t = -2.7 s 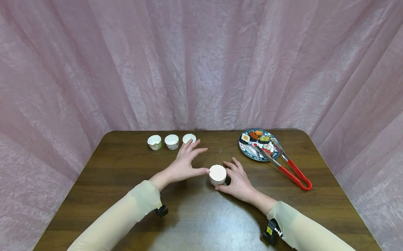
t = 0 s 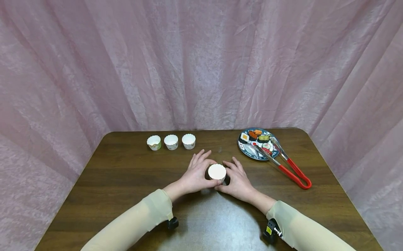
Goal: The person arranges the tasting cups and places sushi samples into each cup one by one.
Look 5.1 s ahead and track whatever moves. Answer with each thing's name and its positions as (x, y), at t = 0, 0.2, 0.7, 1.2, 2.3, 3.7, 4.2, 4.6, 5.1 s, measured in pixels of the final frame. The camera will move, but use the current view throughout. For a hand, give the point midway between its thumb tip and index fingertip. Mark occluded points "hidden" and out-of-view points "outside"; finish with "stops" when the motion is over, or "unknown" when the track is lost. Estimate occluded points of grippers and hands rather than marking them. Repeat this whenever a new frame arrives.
white patterned paper cup: (217, 173) (217, 173) (217, 172) (215, 168) (208, 151) (210, 141) stops

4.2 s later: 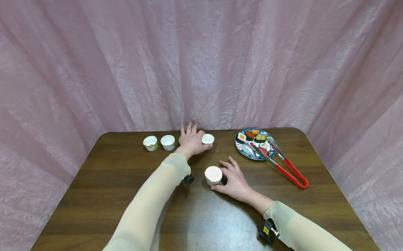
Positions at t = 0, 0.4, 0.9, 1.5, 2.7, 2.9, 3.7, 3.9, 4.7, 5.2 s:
left hand: (206, 139) (207, 138) (206, 133) (209, 129) (203, 167) (205, 170) (209, 171) stops

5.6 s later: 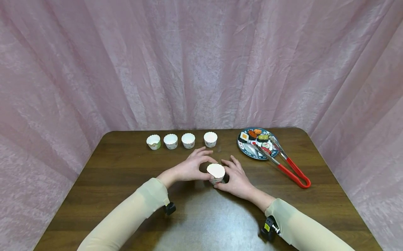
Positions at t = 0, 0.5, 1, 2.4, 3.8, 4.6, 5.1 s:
pink patterned paper cup: (216, 172) (216, 172) (216, 173) (197, 154) (149, 158) stops
left hand: (213, 170) (213, 171) (213, 172) (194, 155) (147, 159) (147, 159) (141, 146)

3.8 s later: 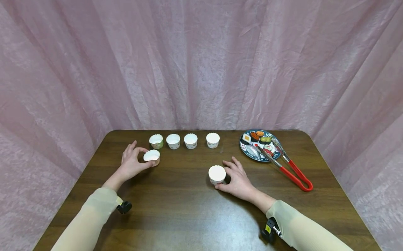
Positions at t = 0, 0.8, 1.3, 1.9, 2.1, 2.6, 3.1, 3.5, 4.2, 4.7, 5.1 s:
left hand: (149, 158) (150, 158) (144, 145) (162, 145) (172, 147) (189, 156) (207, 169) (214, 173) stops

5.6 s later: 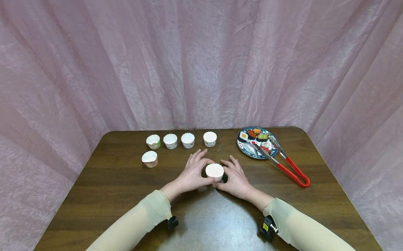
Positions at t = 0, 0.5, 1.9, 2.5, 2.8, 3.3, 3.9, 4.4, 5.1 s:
white patterned paper cup: (215, 172) (214, 169) (199, 158) (177, 152) (173, 154) (171, 156) stops
left hand: (214, 172) (213, 168) (198, 157) (177, 152) (172, 153) (171, 155) (170, 157) (168, 153) (177, 146)

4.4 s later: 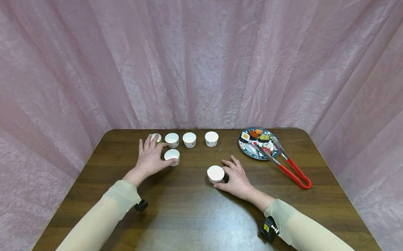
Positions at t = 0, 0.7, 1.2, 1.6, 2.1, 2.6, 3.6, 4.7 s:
left hand: (170, 152) (179, 146) (187, 149) (198, 156) (210, 168) (211, 170) stops

